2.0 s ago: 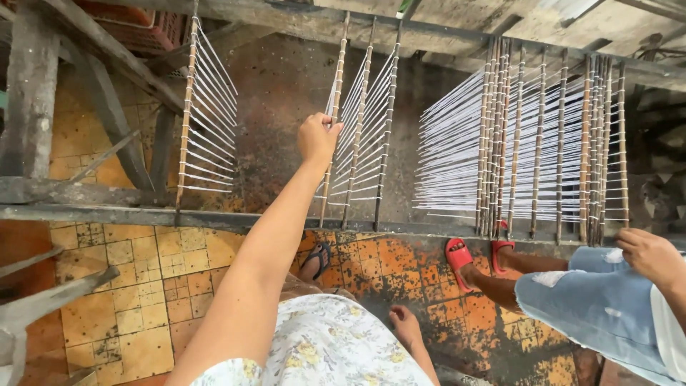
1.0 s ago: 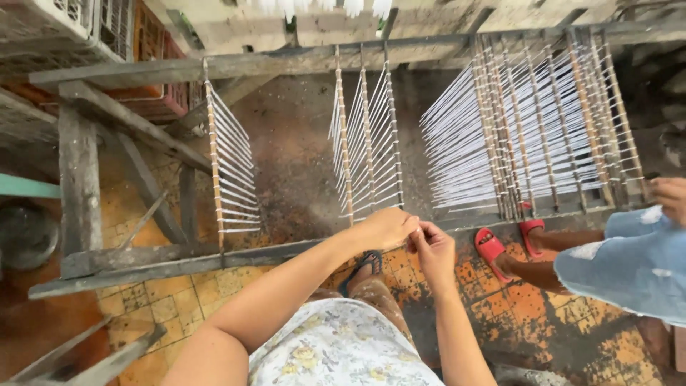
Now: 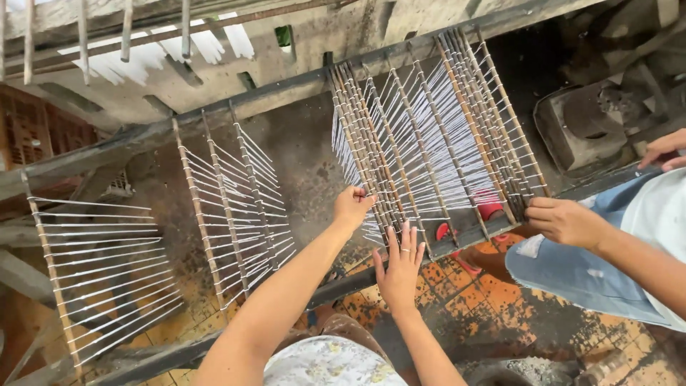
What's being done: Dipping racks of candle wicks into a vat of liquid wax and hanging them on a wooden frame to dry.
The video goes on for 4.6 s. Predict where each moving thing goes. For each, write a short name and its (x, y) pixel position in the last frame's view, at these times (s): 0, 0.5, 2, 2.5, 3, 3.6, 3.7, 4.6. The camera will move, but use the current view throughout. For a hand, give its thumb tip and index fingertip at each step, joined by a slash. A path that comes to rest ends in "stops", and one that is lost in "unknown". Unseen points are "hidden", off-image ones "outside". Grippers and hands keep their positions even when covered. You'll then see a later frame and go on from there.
wooden rod with white wicks: (359, 166) (354, 175) outside hidden hidden outside outside outside
left hand: (375, 200)/(365, 197) (364, 197)/(356, 195) outside unknown
right hand: (373, 251)/(389, 228) (374, 250)/(395, 229) outside unknown

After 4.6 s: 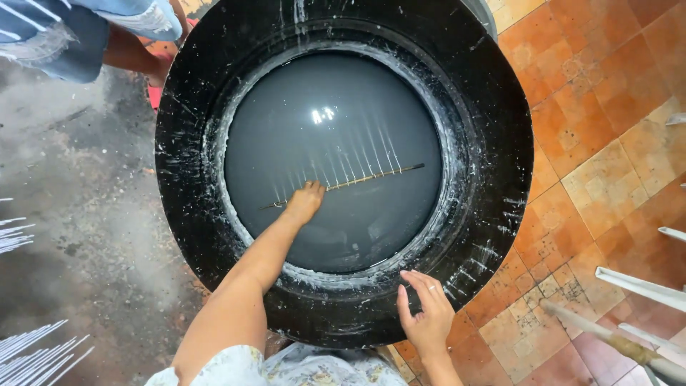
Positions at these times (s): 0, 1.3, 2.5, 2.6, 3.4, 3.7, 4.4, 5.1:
wooden rod with white wicks: (343, 186) (389, 249) (473, 371) (491, 385) outside outside (489, 375) (449, 348)
left hand: (313, 196)/(318, 193) (349, 252)/(344, 264) outside/(415, 370) outside/(429, 383) outside outside outside/(443, 370) (422, 376)/(407, 347)
right hand: (402, 286)/(400, 275) (465, 249)/(462, 230) (415, 357)/(422, 361) (404, 343)/(414, 337) (388, 292)/(377, 271) (385, 296)/(371, 269) (416, 311)/(425, 312) (573, 284)/(592, 262)

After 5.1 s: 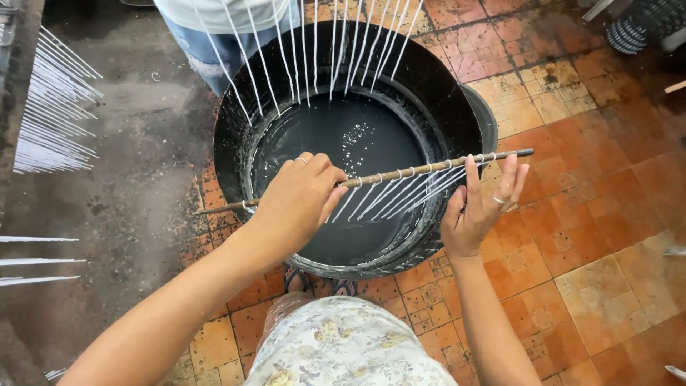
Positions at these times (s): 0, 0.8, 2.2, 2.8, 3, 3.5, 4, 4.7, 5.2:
wooden rod with white wicks: (367, 180) (344, 136) (346, 157) (351, 92) (352, 98) (360, 122) (349, 141) (350, 151) (360, 164)
left hand: (344, 190)/(341, 180) (327, 141)/(324, 138) (324, 161)/(322, 161) (326, 101)/(322, 93) (322, 103)/(319, 94) (324, 130)/(321, 119) (334, 152)/(326, 121) (308, 165)/(303, 150) (346, 180)/(345, 158)
right hand: (464, 186)/(469, 157) (384, 235)/(391, 250) (384, 226)/(384, 214) (462, 116)/(467, 94) (479, 110)/(482, 82) (499, 134)/(502, 118) (493, 141)/(496, 130) (493, 154)/(496, 142) (489, 166)/(490, 157)

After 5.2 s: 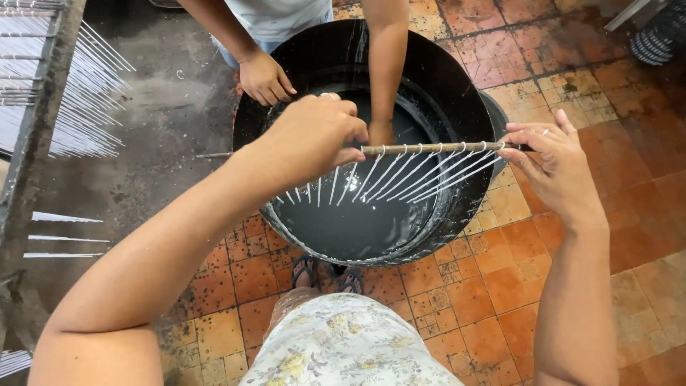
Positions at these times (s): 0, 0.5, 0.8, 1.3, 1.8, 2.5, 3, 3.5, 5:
wooden rod with white wicks: (373, 150) (376, 142) (369, 112) (355, 175) (349, 188) (356, 118) (358, 95) (370, 123) (384, 147)
left hand: (359, 164)/(359, 143) (362, 148)/(359, 143) (357, 118)/(356, 112) (338, 178)/(342, 175) (332, 192)/(336, 190) (345, 122)/(341, 119) (345, 101)/(337, 94) (357, 130)/(347, 122) (379, 155)/(371, 147)
right hand: (500, 156)/(501, 147) (472, 163)/(503, 121) (404, 219)/(412, 216) (398, 215)/(398, 212) (402, 215)/(401, 208) (409, 202)/(410, 195) (452, 107)/(451, 83) (469, 138)/(467, 124) (481, 158)/(491, 118)

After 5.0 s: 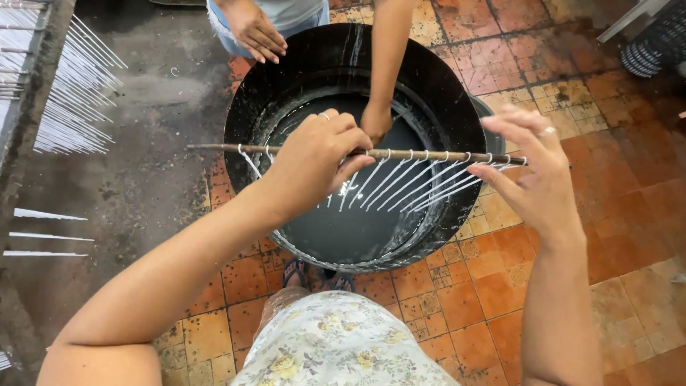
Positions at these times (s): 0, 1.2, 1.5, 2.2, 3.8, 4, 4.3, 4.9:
wooden rod with white wicks: (377, 153) (341, 164) (344, 176) (341, 121) (222, 25) (53, 37) hidden hidden
left hand: (372, 161)/(364, 153) (337, 164)/(333, 161) (336, 179)/(334, 176) (331, 125)/(330, 121) (256, 25)/(213, 8) (90, 33)/(26, 31) unknown
right hand: (472, 167)/(483, 128) (385, 225)/(385, 216) (389, 231)/(387, 227) (382, 230)/(381, 220) (295, 293)/(284, 285) (278, 304)/(269, 295) (284, 276)/(280, 262) (271, 241)/(278, 226)

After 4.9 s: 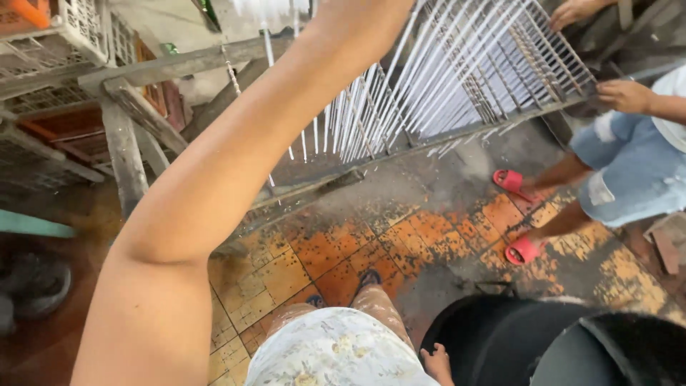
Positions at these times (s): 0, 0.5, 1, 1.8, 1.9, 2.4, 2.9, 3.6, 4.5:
wooden rod with white wicks: hidden hidden (269, 1) (317, 87) (318, 90) (328, 103) (331, 105) (331, 96) (331, 96)
dark wooden rod with white wicks: hidden (381, 91) (381, 91) (381, 91) (381, 91) (381, 91) (381, 91) (380, 92) (401, 59)
left hand: (308, 54)/(296, 42) outside outside (316, 98)/(314, 102) (319, 100)/(317, 105) (329, 106)/(329, 111) (333, 106)/(331, 114) (393, 98)/(391, 100) (416, 48)/(413, 45)
right hand: (423, 350)/(436, 346) (443, 253)/(450, 247) (442, 230)/(444, 226) (449, 239)/(452, 236) (450, 237)/(452, 235) (455, 241)/(458, 238) (454, 234)/(457, 230) (426, 148)/(431, 151) (432, 161)/(431, 157)

